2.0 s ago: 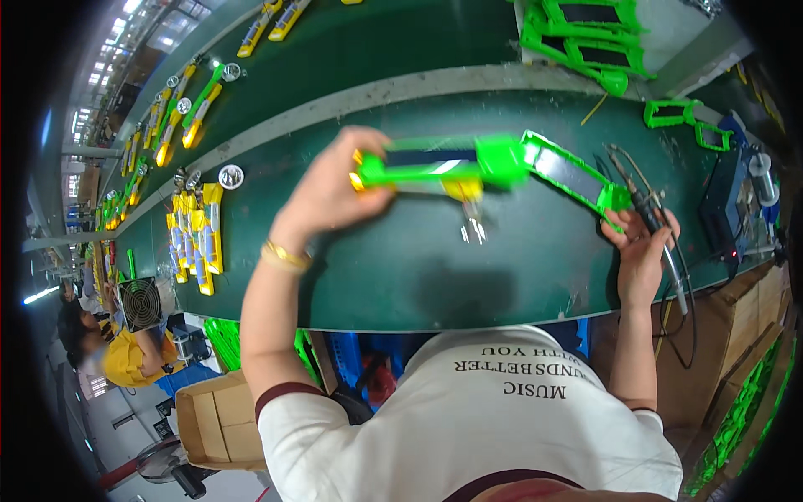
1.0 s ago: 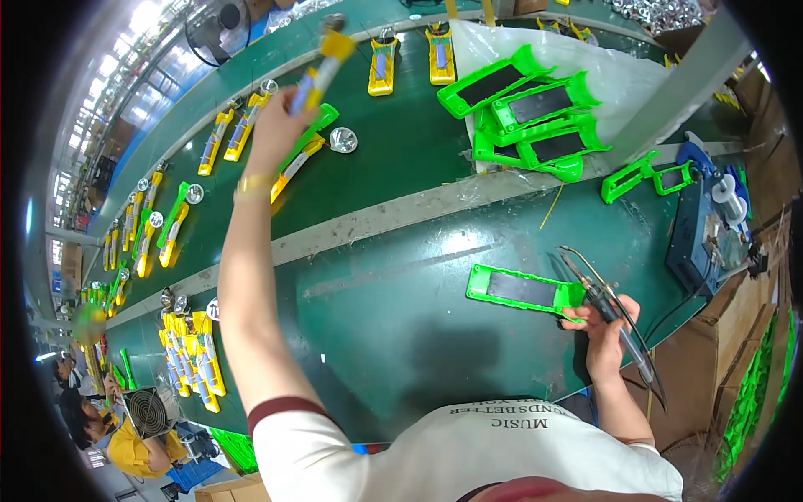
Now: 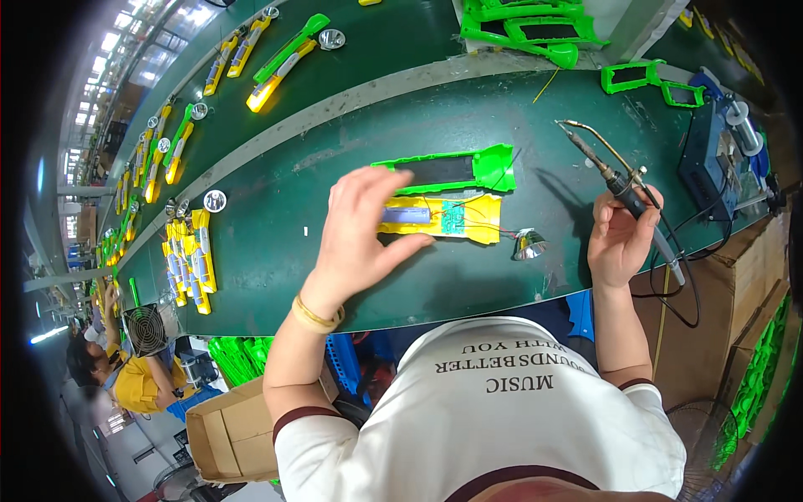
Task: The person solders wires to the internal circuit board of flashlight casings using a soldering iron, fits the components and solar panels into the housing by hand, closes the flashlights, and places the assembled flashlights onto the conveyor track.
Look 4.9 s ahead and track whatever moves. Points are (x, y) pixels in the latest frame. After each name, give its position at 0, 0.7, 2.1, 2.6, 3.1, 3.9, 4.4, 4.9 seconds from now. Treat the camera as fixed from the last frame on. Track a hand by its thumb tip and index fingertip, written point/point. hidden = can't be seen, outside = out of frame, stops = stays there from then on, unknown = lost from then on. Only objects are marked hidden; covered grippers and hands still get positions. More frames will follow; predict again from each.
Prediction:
grey soldering iron with solder feeder: (630, 201) (644, 181) (558, 208) (561, 199) (555, 201) (584, 188) (597, 191) (593, 201)
yellow casing half with battery and circuit board: (429, 217) (425, 205) (441, 196) stops
left hand: (420, 237)/(406, 173) (375, 224)/(377, 209) (436, 204)/(435, 199) (438, 205)/(436, 198) (436, 204)/(437, 198) (437, 205)/(437, 198) (436, 207)/(436, 199) (435, 212)/(434, 194)
right hand: (659, 216)/(639, 190) (673, 189)/(659, 165) (540, 204)/(555, 197) (564, 193)/(573, 187) (549, 199)/(562, 191) (592, 183)/(591, 172) (614, 189)/(605, 178) (602, 199)/(600, 187)

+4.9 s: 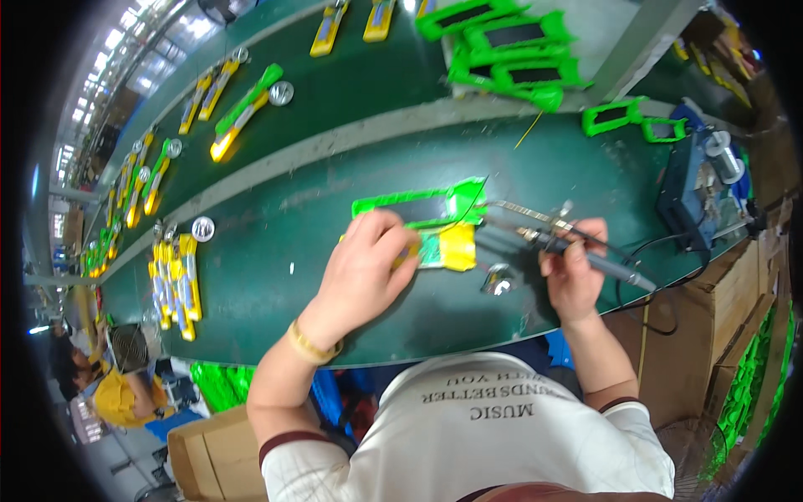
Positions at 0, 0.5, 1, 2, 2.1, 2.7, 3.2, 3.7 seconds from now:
grey soldering iron with solder feeder: (567, 250) (569, 244) (537, 262) (564, 249) (575, 247) (598, 232) (536, 169) (566, 238)
green casing half with solar panel: (418, 207) (418, 207) (418, 207) (418, 207) (418, 207) (418, 207) (426, 212) (433, 229)
yellow casing half with battery and circuit board: (419, 248) (419, 248) (419, 248) (419, 248) (419, 248) (419, 248) (399, 253) (401, 268)
left hand: (412, 260)/(411, 243) (402, 259)/(413, 243) (410, 261)/(425, 251) (408, 262)/(425, 249) (408, 262)/(423, 247) (454, 217)/(454, 199) (426, 253)/(437, 242) (436, 241)/(437, 235)
right hand: (575, 248)/(575, 234) (580, 251)/(581, 232) (534, 263)/(548, 249) (568, 247)/(571, 238) (579, 245)/(581, 236) (619, 231)/(608, 223) (528, 159)/(520, 143) (578, 241)/(575, 225)

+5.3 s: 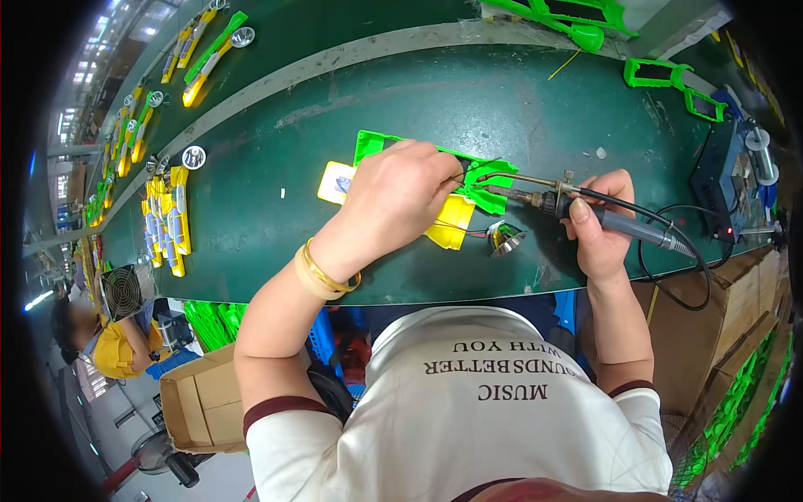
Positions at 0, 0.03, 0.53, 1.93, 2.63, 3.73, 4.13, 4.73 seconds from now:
grey soldering iron with solder feeder: (577, 210) (577, 210) (573, 202) (553, 160) (562, 154) (501, 179) (526, 186) (507, 193)
green casing half with solar panel: (439, 163) (439, 163) (439, 163) (442, 171) (446, 165) (422, 168) (433, 174) (432, 174)
left hand: (448, 182)/(451, 175) (448, 181)/(450, 175) (451, 179)/(448, 178) (446, 185)/(441, 187) (456, 174)/(444, 171) (372, 164)/(377, 156) (383, 166)/(382, 160) (381, 165)/(385, 158)
right hand: (571, 205)/(592, 198) (569, 205)/(591, 197) (561, 195)/(582, 191) (541, 151)/(546, 143) (555, 141)/(557, 132) (472, 175)/(498, 166) (511, 177)/(536, 171) (486, 189)/(513, 179)

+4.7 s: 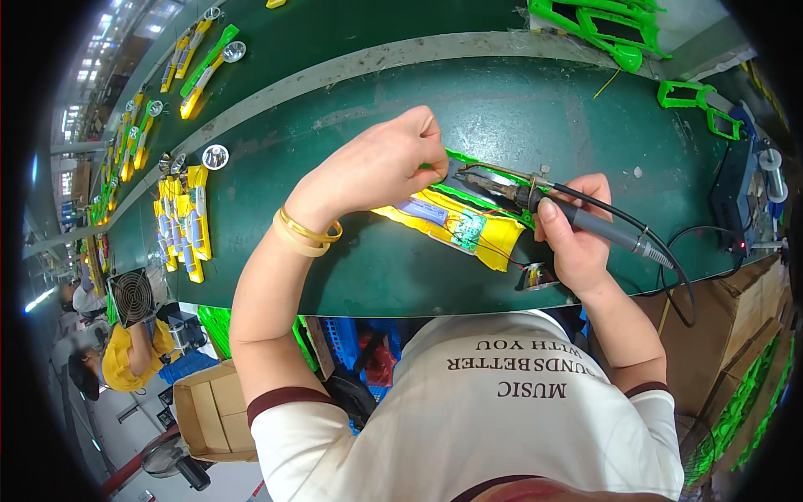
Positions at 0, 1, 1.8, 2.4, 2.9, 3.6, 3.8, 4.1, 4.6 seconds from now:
grey soldering iron with solder feeder: (558, 211) (576, 206) (706, 249) (700, 270) (689, 243) (659, 208) (654, 206) (651, 219) (647, 219)
green casing half with solar panel: (478, 186) (483, 183) (480, 191) (480, 191) (480, 191) (465, 195) (397, 48) outside outside
yellow casing half with battery and circuit board: (445, 223) (445, 223) (445, 223) (445, 223) (445, 223) (451, 222) (393, 72) (358, 4) (355, 6)
green casing half with solar panel: (684, 94) (684, 94) (684, 94) (605, 170) (596, 168) (566, 155) (572, 147) (566, 156) (564, 161)
thin yellow strip: (606, 84) (606, 84) (606, 84) (606, 84) (608, 100) (597, 100) stops
left hand: (432, 176)/(436, 170) (433, 173)/(434, 166) (637, 93)/(634, 63) (589, 135)/(576, 119) (565, 99)/(558, 87) (416, 224)/(413, 187) (364, 87)/(342, 56) (339, 16)/outside outside
right hand: (539, 207)/(563, 198) (568, 203)/(582, 198) (723, 274)/(714, 251) (708, 300)/(706, 262) (702, 257)/(701, 228) (679, 223)/(664, 187) (674, 225)/(662, 192) (667, 236)/(656, 204) (666, 238)/(652, 211)

